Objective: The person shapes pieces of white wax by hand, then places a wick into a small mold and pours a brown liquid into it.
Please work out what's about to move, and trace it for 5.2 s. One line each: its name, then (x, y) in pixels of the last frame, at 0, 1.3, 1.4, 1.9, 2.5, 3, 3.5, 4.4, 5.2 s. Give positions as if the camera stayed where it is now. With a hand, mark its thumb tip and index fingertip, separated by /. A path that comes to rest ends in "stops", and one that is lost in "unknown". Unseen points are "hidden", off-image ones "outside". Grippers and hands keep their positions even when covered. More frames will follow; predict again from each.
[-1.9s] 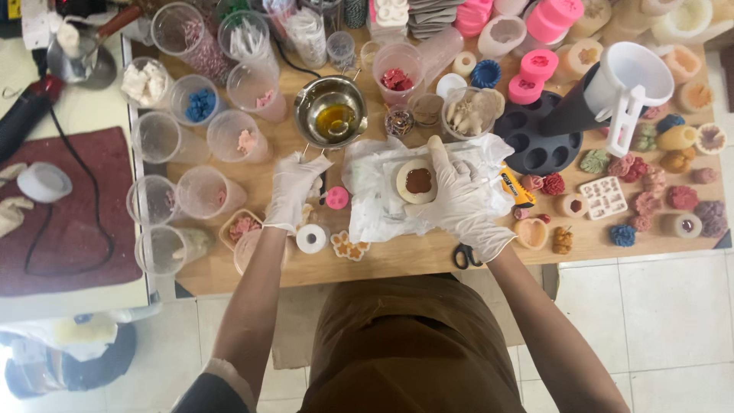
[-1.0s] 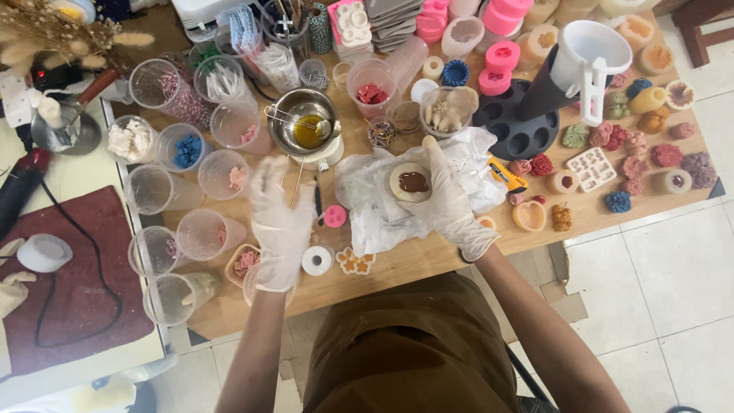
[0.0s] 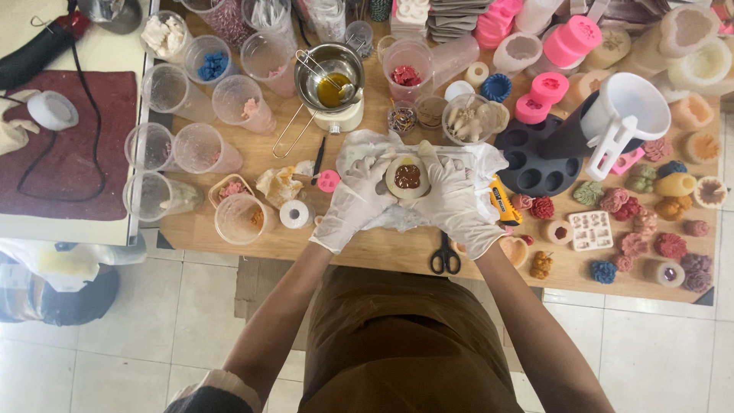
round cream mold with brown wax: (407, 177) (533, 223) (544, 226) (622, 246) (677, 247) (677, 251) (674, 246) (713, 235) (709, 204)
white rectangular multi-cavity mold: (591, 231) (591, 231) (591, 231) (591, 231) (591, 231) (591, 231) (591, 231) (591, 231) (542, 213)
left hand: (399, 198)/(389, 153) (533, 239)/(547, 197) (546, 241)/(565, 200) (633, 251)/(667, 216) (686, 251)/(708, 218) (695, 254)/(710, 223) (691, 253)/(705, 219) (666, 249)/(665, 219) (462, 223)/(455, 203)
right hand: (402, 209)/(430, 142) (538, 244)/(577, 199) (550, 249)/(596, 206) (633, 261)/(685, 224) (700, 258)/(730, 236) (695, 264)/(726, 227) (704, 261)/(722, 226) (727, 249)/(730, 237) (620, 267)/(609, 250)

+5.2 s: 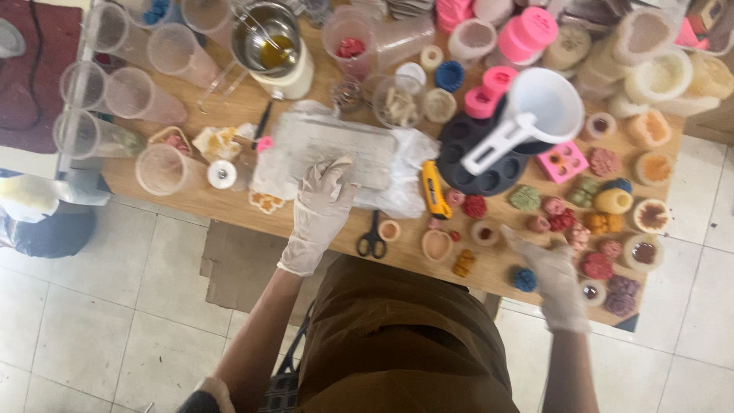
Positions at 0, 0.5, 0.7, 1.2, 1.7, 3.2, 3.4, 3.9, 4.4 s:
steel melting pot with wire handle: (266, 39) (266, 39) (266, 39) (266, 39) (273, 17) (265, 34) (269, 39) (268, 40) (241, 22)
small metal spoon: (288, 55) (288, 55) (288, 55) (288, 55) (288, 55) (297, 64) (299, 57) (320, 77) (344, 113)
white rectangular multi-cavity mold: (445, 190) (374, 158) (348, 127) (361, 126) (290, 101) stops
left hand: (354, 185)/(347, 162) (309, 165)/(298, 145) (298, 169)/(287, 151) (263, 95)/(233, 63) (264, 69)/(251, 72) (241, 95)/(231, 89) (248, 101)/(233, 95) (250, 103)/(232, 97) (230, 92)/(209, 90)
right hand: (524, 259)/(522, 241) (371, 177)/(395, 129) (357, 148)/(362, 93) (381, 133)/(406, 106) (356, 65)/(364, 58) outside/(302, 11) outside/(307, 15) (350, 20)/(341, 37) (364, 95)/(363, 86)

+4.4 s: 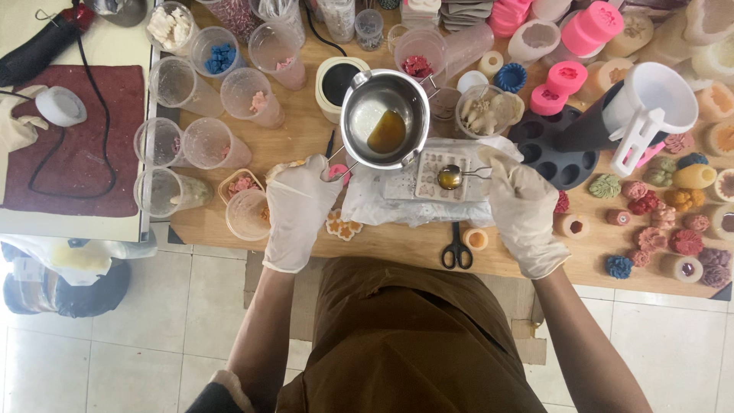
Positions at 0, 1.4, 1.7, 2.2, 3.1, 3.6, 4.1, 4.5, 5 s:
steel melting pot with wire handle: (384, 119) (414, 125) (416, 130) (388, 130) (389, 130) (399, 131) (402, 144) (396, 149) (406, 149)
small metal spoon: (450, 177) (423, 137) (419, 141) (451, 160) (448, 150) (421, 137) (409, 151) (408, 149) (415, 145)
left hand: (342, 175)/(322, 177) (359, 181)/(342, 174) (361, 180)/(346, 175) (343, 181)/(326, 180) (341, 183)/(325, 185) (351, 186)/(333, 182) (345, 191)/(327, 183) (337, 195)/(325, 191) (353, 194)/(337, 191)
right hand: (496, 167)/(490, 157) (470, 142)/(458, 122) (465, 131)/(459, 133) (506, 154)/(494, 147) (486, 170)/(485, 153) (489, 143)/(484, 140) (428, 170)/(428, 174) (428, 153)/(420, 136) (463, 125)/(444, 134)

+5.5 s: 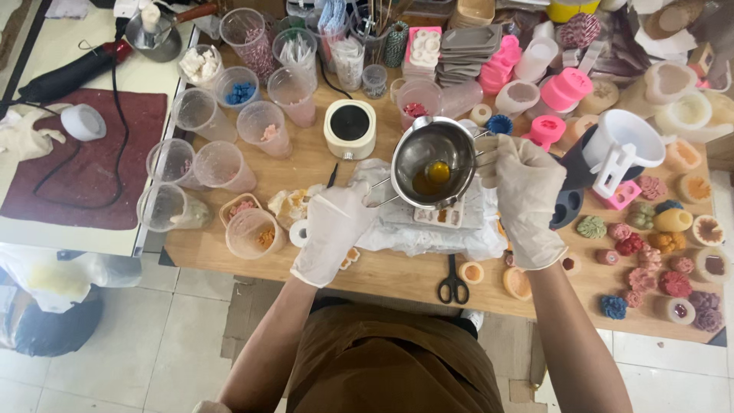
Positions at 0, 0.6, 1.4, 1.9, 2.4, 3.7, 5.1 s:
steel melting pot with wire handle: (434, 163) (409, 154) (402, 151) (395, 150) (406, 152) (384, 150) (378, 149)
small metal spoon: (438, 172) (469, 177) (463, 177) (442, 173) (426, 161) (439, 165) (445, 164)
left hand: (376, 202)/(363, 198) (364, 200)/(345, 200) (351, 197)/(339, 199) (350, 197)/(331, 203) (357, 199)/(341, 200) (339, 196)/(325, 198) (338, 192)/(322, 196)
right hand: (501, 137)/(484, 145) (531, 156)/(515, 156) (526, 164)/(515, 158) (482, 183)/(482, 172) (482, 162)/(477, 159) (489, 160)/(484, 153) (498, 147)/(485, 151)

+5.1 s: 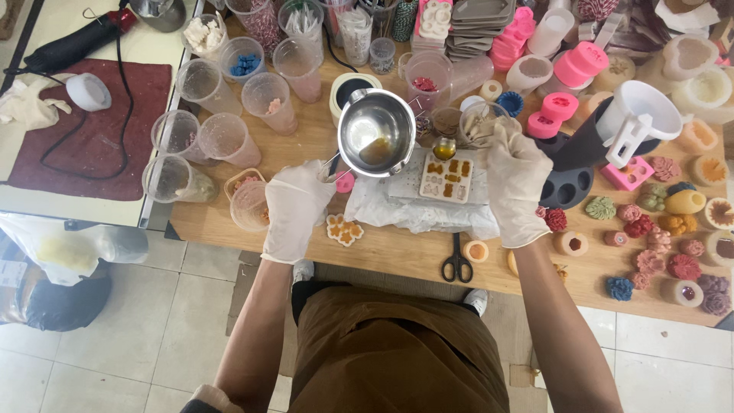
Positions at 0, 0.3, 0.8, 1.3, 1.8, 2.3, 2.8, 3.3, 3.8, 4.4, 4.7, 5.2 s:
steel melting pot with wire handle: (376, 133) (379, 133) (381, 132) (412, 135) (413, 141) (374, 131) (376, 129) (400, 132) (421, 137) (378, 138) stops
small metal spoon: (444, 148) (443, 146) (437, 143) (413, 151) (420, 158) (437, 159) (435, 156) (424, 139) (417, 157) (439, 168) (444, 169) (438, 168)
left hand: (336, 178)/(319, 182) (335, 178)/(319, 182) (336, 178)/(320, 184) (354, 182)/(343, 180) (359, 186)/(346, 182) (327, 182)/(318, 174) (331, 176)/(315, 179) (346, 178)/(334, 180) (365, 182)/(351, 182) (333, 181)/(319, 176) (330, 181)/(324, 160) (333, 180)/(325, 162)
right hand: (498, 130)/(486, 134) (490, 134)/(487, 131) (481, 135)/(480, 131) (454, 144)/(451, 151) (478, 128)/(470, 153) (490, 149)/(486, 144) (477, 165)/(474, 149) (480, 142)/(478, 132) (463, 142)/(457, 147) (491, 155)/(486, 152) (486, 172)/(482, 156) (476, 178)/(471, 168)

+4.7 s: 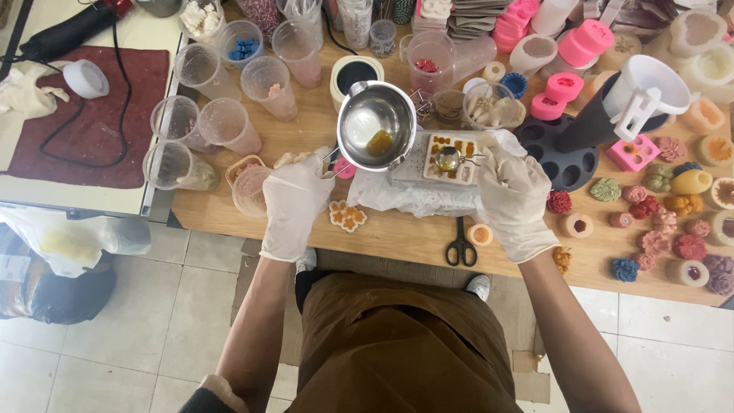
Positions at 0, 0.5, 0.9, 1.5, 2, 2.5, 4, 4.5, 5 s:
steel melting pot with wire handle: (376, 126) (381, 124) (411, 125) (420, 133) (387, 129) (387, 129) (420, 134) (392, 131) (395, 132)
small metal spoon: (447, 158) (441, 157) (428, 134) (436, 144) (466, 162) (470, 163) (424, 144) (464, 159) (474, 160)
left hand: (331, 173)/(325, 151) (334, 172)/(326, 153) (352, 168)/(340, 170) (361, 173)/(352, 175) (337, 173)/(325, 171) (337, 172)/(323, 175) (362, 173)/(354, 175) (343, 173)/(329, 174) (345, 174)/(330, 175)
right hand: (490, 160)/(486, 143) (480, 166)/(475, 156) (478, 130)/(472, 119) (501, 117)/(487, 130) (523, 150)/(510, 146) (517, 166)/(517, 150) (473, 131)/(468, 140) (517, 158)/(513, 149) (511, 178)/(514, 161)

